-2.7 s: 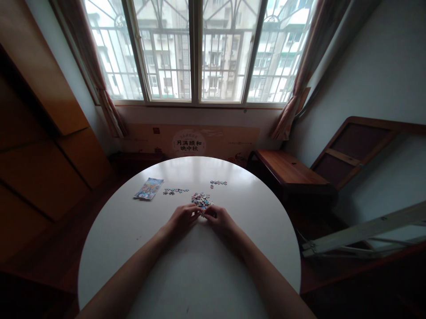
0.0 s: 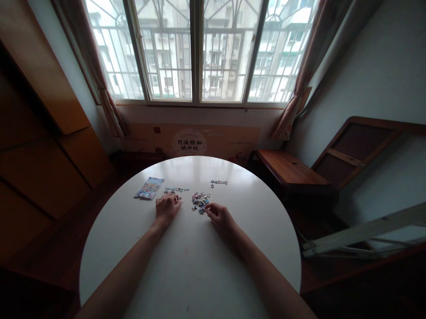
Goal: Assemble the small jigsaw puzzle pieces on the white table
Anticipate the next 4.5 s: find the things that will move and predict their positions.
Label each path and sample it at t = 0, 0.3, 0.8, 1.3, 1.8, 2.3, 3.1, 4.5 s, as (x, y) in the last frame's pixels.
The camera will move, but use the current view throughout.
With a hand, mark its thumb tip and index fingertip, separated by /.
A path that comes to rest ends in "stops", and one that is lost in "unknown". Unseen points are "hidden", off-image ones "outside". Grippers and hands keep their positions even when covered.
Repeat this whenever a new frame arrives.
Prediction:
left hand: (178, 201)/(178, 200) (176, 200)/(179, 195) (181, 200)/(178, 201) (181, 202)/(179, 200) (183, 203)/(179, 197) (183, 203)/(179, 198) (191, 205)/(192, 199) (193, 209)/(194, 209)

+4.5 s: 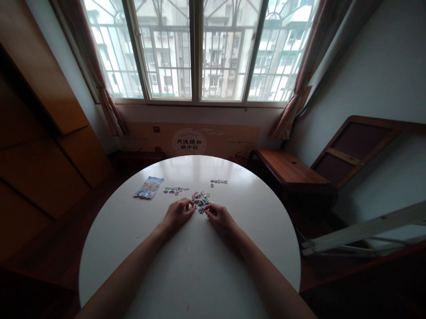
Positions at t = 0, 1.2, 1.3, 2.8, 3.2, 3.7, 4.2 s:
small jigsaw puzzle piece: (194, 207) (194, 208) (195, 209) (202, 212) stops
left hand: (193, 208)/(193, 208) (193, 213)/(195, 209) (193, 213)/(194, 209) (205, 214)/(201, 213) (204, 215)/(203, 211) (204, 215)/(204, 213) (204, 216)/(204, 216)

